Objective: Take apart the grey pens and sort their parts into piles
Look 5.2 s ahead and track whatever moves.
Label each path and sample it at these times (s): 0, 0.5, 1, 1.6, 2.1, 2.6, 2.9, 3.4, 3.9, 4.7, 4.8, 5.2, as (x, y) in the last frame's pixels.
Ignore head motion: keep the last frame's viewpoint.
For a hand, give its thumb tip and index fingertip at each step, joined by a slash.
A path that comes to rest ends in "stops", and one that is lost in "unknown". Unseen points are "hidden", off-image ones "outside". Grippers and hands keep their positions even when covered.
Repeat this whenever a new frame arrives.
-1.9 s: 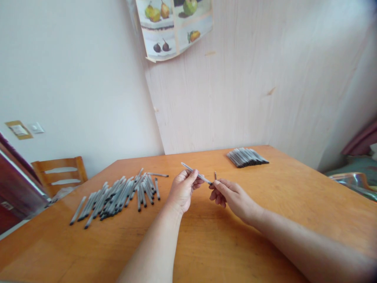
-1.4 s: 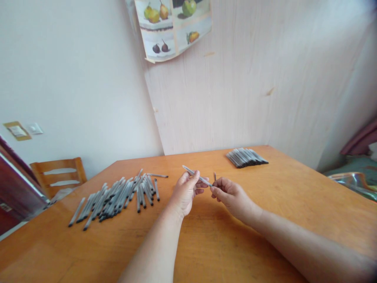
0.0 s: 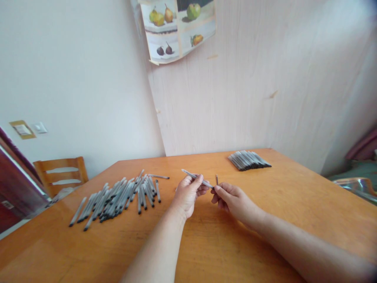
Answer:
grey translucent pen barrel: (197, 178) (197, 179) (198, 178) (187, 177) (183, 176) (185, 177) (192, 178) (187, 175) (167, 174) (178, 172) (179, 172) (185, 173)
black pen tip: (213, 187) (213, 189) (214, 188) (218, 184) (231, 180) (231, 186) hidden hidden hidden hidden hidden hidden
thin pen ink refill: hidden hidden hidden (204, 182) (201, 180) (203, 183) (209, 187) (206, 184) (208, 181) (215, 182) stops
left hand: (203, 176)/(202, 180) (204, 176)/(202, 181) (206, 180)/(204, 181) (194, 176)/(193, 178) (190, 175)/(189, 177) (192, 175)/(191, 178) (200, 177)/(198, 180) (195, 175)/(194, 177) (176, 170)/(175, 174) (187, 173)/(185, 178) (188, 174)/(186, 178) (192, 176)/(191, 180)
right hand: (215, 186)/(214, 196) (214, 191)/(216, 194) (216, 189)/(216, 193) (220, 187)/(219, 189) (232, 182)/(233, 184) (233, 186)/(233, 188) (223, 186)/(223, 190) (220, 190)/(222, 195) (223, 188)/(225, 194) (224, 187)/(229, 193) (223, 187)/(229, 193) (222, 190)/(227, 196)

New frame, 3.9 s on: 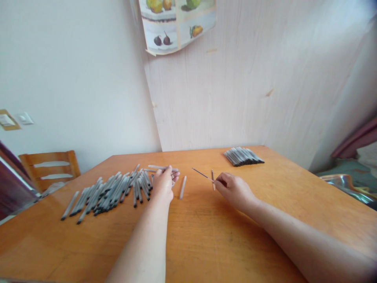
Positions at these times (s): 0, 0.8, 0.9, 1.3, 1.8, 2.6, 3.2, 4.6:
grey translucent pen barrel: (163, 168) (174, 167) (175, 166) (181, 168) (181, 173) (181, 180) (183, 183) (183, 183)
left hand: (172, 165)/(171, 168) (183, 168)/(181, 172) (184, 168)/(182, 173) (188, 171)/(187, 174) unknown
right hand: (218, 183)/(220, 188) (219, 182)/(223, 187) (218, 182)/(223, 187) (217, 185)/(221, 190) (218, 179)/(223, 187) (225, 175)/(228, 183) (227, 174)/(229, 181) (223, 174)/(225, 181)

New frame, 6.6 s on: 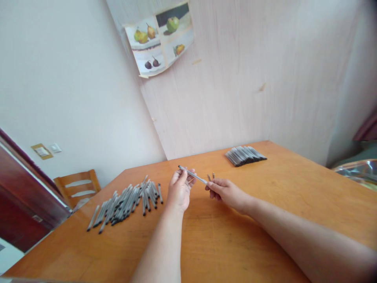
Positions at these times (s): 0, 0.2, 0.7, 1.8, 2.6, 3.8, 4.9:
grey pen: (193, 175) (193, 175) (192, 174) (191, 174) (178, 176) (189, 173) (194, 174)
clear pen cap: (206, 183) (206, 185) (206, 184) (205, 184) (227, 174) hidden hidden
black pen tip: (180, 167) (180, 166) (177, 167) (177, 165) (166, 170) (197, 184) (206, 184)
left hand: (188, 172)/(186, 170) (193, 174)/(193, 171) (193, 172)/(192, 174) (189, 171)/(190, 172) (176, 172)/(169, 169) (192, 173)/(194, 175) (197, 174)/(201, 177)
right hand: (207, 184)/(208, 192) (208, 184)/(208, 193) (207, 186)/(211, 194) (206, 184)/(207, 194) (227, 175)/(232, 182) (212, 183)/(212, 189) (208, 186)/(211, 189)

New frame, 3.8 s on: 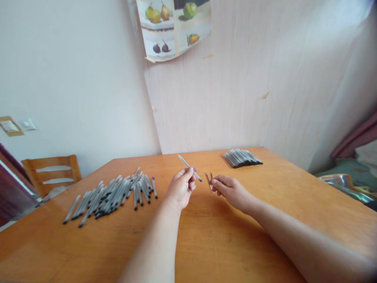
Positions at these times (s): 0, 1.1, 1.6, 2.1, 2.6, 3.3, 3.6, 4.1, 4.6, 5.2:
grey pen: (190, 168) (196, 170) (197, 170) (196, 170) (197, 171) (196, 170) (194, 170) (188, 170) (182, 171) (183, 172)
black pen tip: (200, 180) (209, 181) (210, 181) (210, 182) (210, 182) (210, 181) (210, 182) (211, 181) (224, 180) (225, 184)
left hand: (195, 169)/(196, 171) (201, 170)/(203, 174) (202, 170)/(204, 174) (202, 171)/(203, 174) (202, 171)/(203, 175) (201, 171)/(203, 175) (199, 171)/(201, 174) (192, 169)/(193, 173) (186, 168)/(188, 173) (188, 169)/(191, 174)
right hand: (214, 181)/(212, 188) (211, 184)/(212, 187) (211, 183)/(213, 188) (212, 181)/(211, 189) (211, 183)/(213, 188) (212, 182)/(213, 188) (212, 184)/(214, 186) (213, 184)/(213, 187) (226, 181)/(228, 182) (228, 188)/(229, 188)

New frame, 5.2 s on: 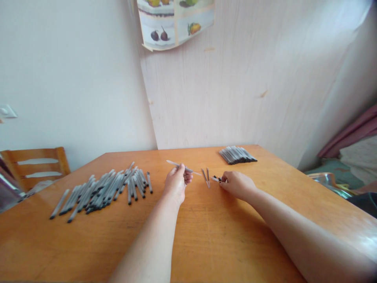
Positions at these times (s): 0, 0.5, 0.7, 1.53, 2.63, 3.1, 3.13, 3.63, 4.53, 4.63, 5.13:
grey pen: (180, 167) (185, 167) (188, 167) (162, 164) hidden (174, 172) (174, 174) (177, 177) stops
thin pen ink refill: (197, 174) (202, 177) (204, 177) (209, 173) stops
clear pen cap: (168, 180) (168, 180) (168, 180) hidden hidden hidden hidden hidden (169, 180) (168, 179) (217, 187)
left hand: (184, 164)/(187, 169) (191, 165)/(192, 171) (193, 166)/(194, 172) (169, 162)/(169, 166) unknown
right hand: (223, 183)/(224, 184) (212, 178)/(213, 184) (210, 181)/(211, 186) (217, 177)/(220, 183) (211, 182)/(215, 187) (213, 180)/(216, 186) (213, 180)/(216, 186) (214, 179)/(217, 185) (217, 174)/(219, 180) (220, 172)/(221, 178) (227, 166)/(225, 172)

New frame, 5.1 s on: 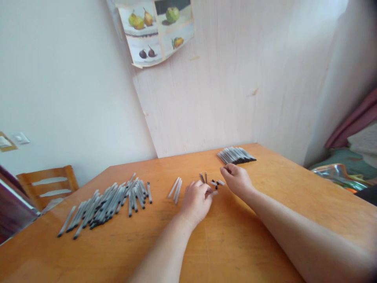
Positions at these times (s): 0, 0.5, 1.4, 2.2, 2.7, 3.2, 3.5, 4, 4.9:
grey pen: hidden hidden hidden (201, 171) (208, 181) (209, 181) (209, 182) (188, 178) (179, 180)
clear pen cap: hidden hidden hidden (214, 161) (214, 174) (215, 172) (215, 174) (219, 170) (220, 190)
left hand: (212, 194)/(211, 195) (202, 186)/(202, 183) (152, 199)/(147, 203) (191, 182)/(189, 184) (208, 187)/(207, 184) (208, 188)/(208, 191) (210, 187)/(211, 192) (191, 178)/(192, 181) (180, 179)/(183, 177)
right hand: (223, 169)/(223, 175) (221, 170)/(222, 177) (217, 173)/(220, 180) (222, 162)/(217, 169) (216, 166)/(213, 172) (216, 166)/(217, 174) (217, 165)/(217, 173) (219, 169)/(219, 174) (217, 184)/(219, 187)

